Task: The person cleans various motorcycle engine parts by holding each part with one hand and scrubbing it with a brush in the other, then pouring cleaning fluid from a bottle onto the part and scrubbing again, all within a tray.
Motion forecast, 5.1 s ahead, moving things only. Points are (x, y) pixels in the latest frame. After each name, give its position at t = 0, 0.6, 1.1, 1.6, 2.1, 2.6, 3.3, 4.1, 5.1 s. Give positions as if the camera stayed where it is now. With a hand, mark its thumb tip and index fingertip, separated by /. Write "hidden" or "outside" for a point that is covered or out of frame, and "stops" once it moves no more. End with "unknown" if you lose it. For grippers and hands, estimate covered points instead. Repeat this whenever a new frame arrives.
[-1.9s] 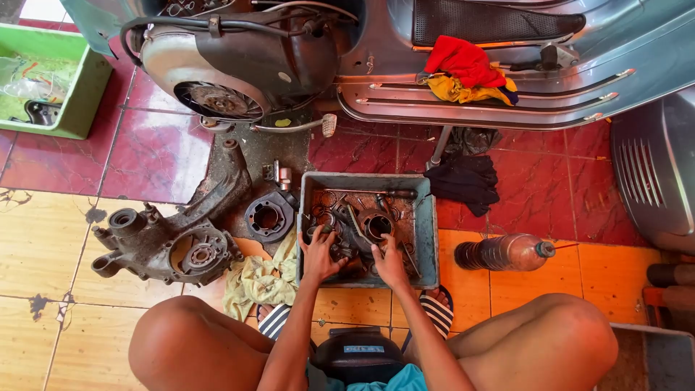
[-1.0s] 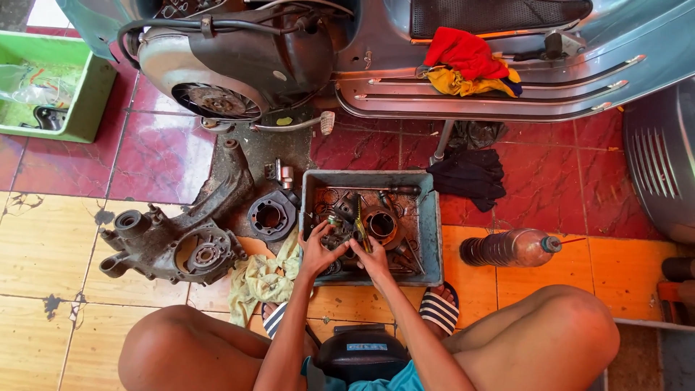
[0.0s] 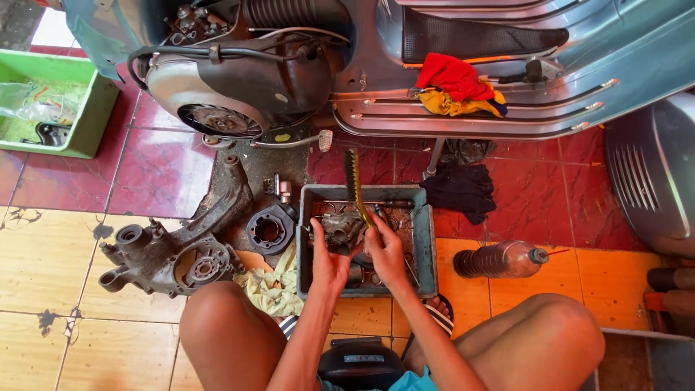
small metal carburetor: (341, 231) (340, 231) (333, 228) (334, 229) (325, 225) (328, 220) (328, 215) (329, 214) (333, 224)
yellow wire brush: (357, 191) (350, 202) (345, 238) (350, 239) (356, 225) (361, 226) (349, 236) (347, 238) (361, 215)
left hand: (312, 215)/(337, 214) (314, 194)/(326, 204) (306, 204)/(324, 211) (303, 205)/(320, 211) (292, 205)/(319, 212) (302, 208)/(324, 201) (296, 211)/(323, 218) (298, 207)/(326, 199) (363, 234)/(332, 205)
right hand: (365, 228)/(367, 213) (380, 225)/(371, 202) (383, 257)/(358, 238) (384, 258)/(366, 243) (381, 253)/(368, 236) (384, 253)/(370, 232) (376, 255)/(362, 239) (370, 263)/(359, 245) (393, 242)/(374, 221)

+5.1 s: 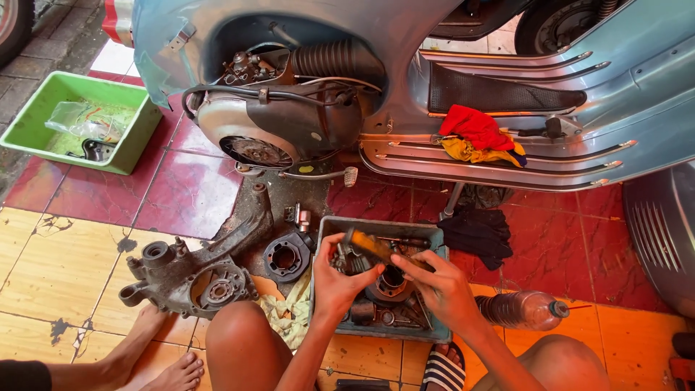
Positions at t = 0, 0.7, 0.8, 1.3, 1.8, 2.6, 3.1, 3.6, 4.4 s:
small metal carburetor: (351, 257) (357, 260) (358, 260) (354, 258) (337, 243) (345, 243) (347, 245) (343, 249) (354, 251)
yellow wire brush: (379, 250) (380, 253) (379, 251) (378, 248) (374, 246) (363, 269) (369, 261) (379, 248) (384, 241)
left hand: (380, 269)/(351, 239) (373, 280)/(350, 235) (373, 279)/(350, 233) (375, 274)/(354, 231) (344, 249)/(332, 219) (314, 231)/(349, 227) (315, 226)/(345, 238) (314, 226)/(342, 235) (374, 266)/(353, 229)
right hand: (408, 279)/(392, 257) (420, 281)/(393, 259) (419, 282)/(392, 258) (410, 275)/(394, 255) (402, 278)/(392, 257) (390, 283)/(374, 275) (395, 280)/(377, 272) (403, 270)/(386, 256) (414, 268)/(400, 255)

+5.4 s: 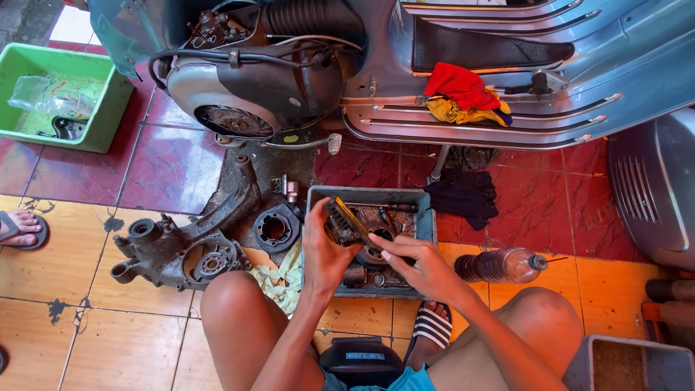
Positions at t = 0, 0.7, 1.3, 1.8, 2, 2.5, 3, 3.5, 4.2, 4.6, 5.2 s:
small metal carburetor: (342, 226) (334, 224) (339, 225) (341, 227) (340, 227) (344, 229) (345, 231) (326, 222) (334, 221) (337, 223) (330, 233)
yellow wire brush: (355, 223) (353, 225) (356, 223) (360, 219) (361, 226) (363, 232) (361, 232) (366, 220) (355, 223) (361, 219) (358, 254)
left hand: (360, 240)/(326, 194) (345, 238)/(316, 192) (352, 242)/(324, 194) (357, 238)/(330, 198) (358, 237)/(331, 198) (365, 239)/(338, 205) (375, 246)/(349, 216) (356, 227)/(334, 207) (314, 194)/(331, 201) (325, 197)/(339, 205) (318, 219)/(322, 230)
right hand: (386, 254)/(370, 238) (388, 253)/(374, 237) (389, 253)/(375, 237) (391, 247)/(378, 229) (391, 252)/(379, 237) (398, 249)/(382, 238) (395, 251)/(379, 242) (397, 243)/(384, 230) (374, 252)/(364, 233) (377, 249)/(370, 231) (372, 273)/(374, 261)

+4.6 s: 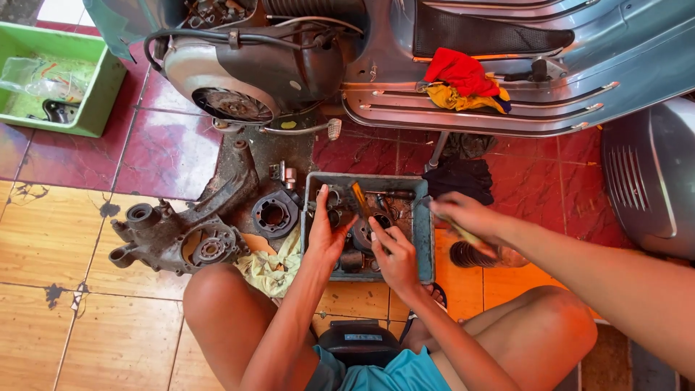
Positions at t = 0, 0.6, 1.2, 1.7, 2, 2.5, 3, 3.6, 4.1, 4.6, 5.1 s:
small metal carburetor: (336, 210) (328, 222) (338, 217) (350, 224) (353, 225) (365, 210) (364, 200) (357, 206) (356, 208) (349, 205) (350, 200)
yellow wire brush: (362, 203) (356, 241) (373, 260) stops
paintbrush with orange-tipped handle: (467, 234) (467, 234) (467, 234) (399, 212) (399, 212) (434, 170) (455, 168) (414, 202) (419, 202) (415, 198) (397, 208)
left hand: (324, 183)/(338, 192) (316, 207)/(319, 218) (329, 210)/(329, 218) (342, 212)/(345, 216) (344, 210)/(348, 216) (358, 188)/(358, 179) (346, 171)/(365, 179) (343, 184)/(355, 185) (347, 187)/(355, 184) (344, 190)/(345, 197) (335, 186)/(323, 206)
right hand: (375, 237)/(369, 218) (369, 261)/(371, 250) (404, 225)/(406, 225) (400, 225)/(404, 225) (397, 229)/(402, 223) (421, 189)/(416, 171) (432, 187)/(416, 163) (380, 223)/(389, 217) (382, 223)/(392, 218) (387, 221)/(394, 218) (372, 235)/(373, 234)

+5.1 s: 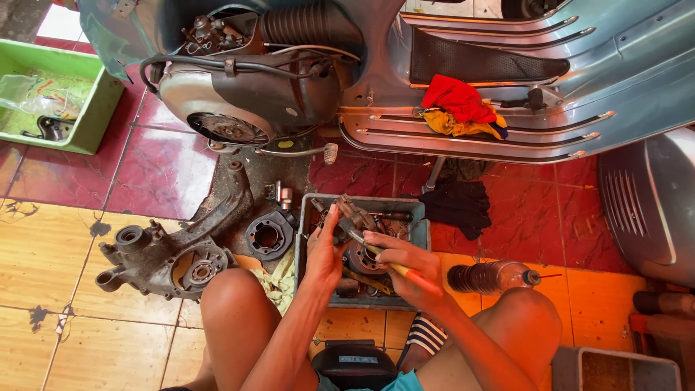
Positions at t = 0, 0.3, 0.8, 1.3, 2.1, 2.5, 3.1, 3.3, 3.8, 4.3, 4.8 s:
small metal carburetor: (349, 219) (347, 219) (340, 218) (332, 217) (339, 216) (337, 215) (348, 232) (356, 237) (356, 237) (353, 235) (351, 231)
paintbrush with orange-tipped handle: (393, 263) (396, 260) (379, 275) (377, 280) (369, 278) (383, 267) (429, 261) (414, 258) (398, 282) (395, 280) (429, 248)
left hand: (334, 206)/(322, 224) (331, 208)/(341, 215) (318, 208)/(343, 208) (311, 206)/(345, 209) (324, 212)/(345, 213) (318, 216)/(336, 214) (370, 246)/(343, 209) (375, 254)/(354, 213) (370, 254)/(350, 209) (359, 247)/(343, 203) (372, 241)/(346, 200)
right hand: (371, 258)/(372, 257) (379, 257)/(379, 260) (386, 288)/(362, 277) (365, 272)/(356, 277) (362, 285)/(348, 281) (375, 265)/(362, 266) (404, 262)/(402, 253) (386, 255)/(390, 249) (369, 266)/(371, 262) (369, 266)/(371, 262) (411, 242)/(412, 240)

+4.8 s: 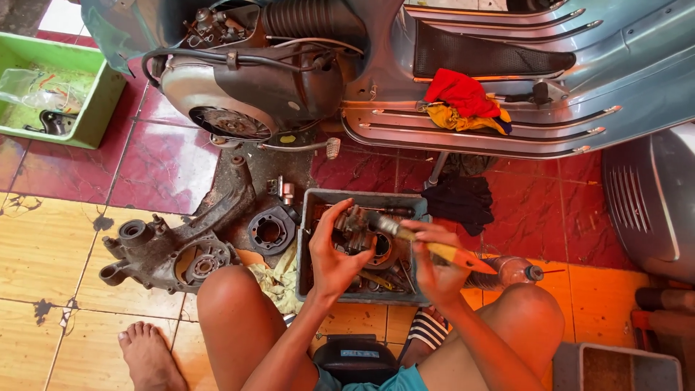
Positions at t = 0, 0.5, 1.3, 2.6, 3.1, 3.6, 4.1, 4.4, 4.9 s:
small metal carburetor: (354, 228) (346, 212) (329, 213) (401, 244) (447, 262) (442, 253) (378, 222) (354, 228) (350, 229)
paintbrush with orange-tipped handle: (432, 245) (406, 254) (356, 249) hidden (354, 271) stops
plastic bottle with nozzle cap: (504, 272) (504, 272) (504, 272) (504, 272) (511, 271) (520, 260) (472, 215) (445, 220) (443, 221)
left hand: (375, 238)/(349, 197) (338, 206)/(336, 199) (318, 202)/(320, 210) (417, 234)/(393, 222) (457, 252)/(447, 241) (448, 243)/(437, 233) (374, 212)/(367, 204) (350, 218)/(349, 213) (348, 217)/(345, 211)
right hand: (415, 239)/(415, 238) (393, 252)/(392, 249) (365, 262)/(351, 251) (447, 260)/(491, 280) (459, 258)/(494, 268) (461, 255)/(502, 254) (436, 241)/(462, 194) (446, 244)/(440, 193) (446, 242)/(431, 196)

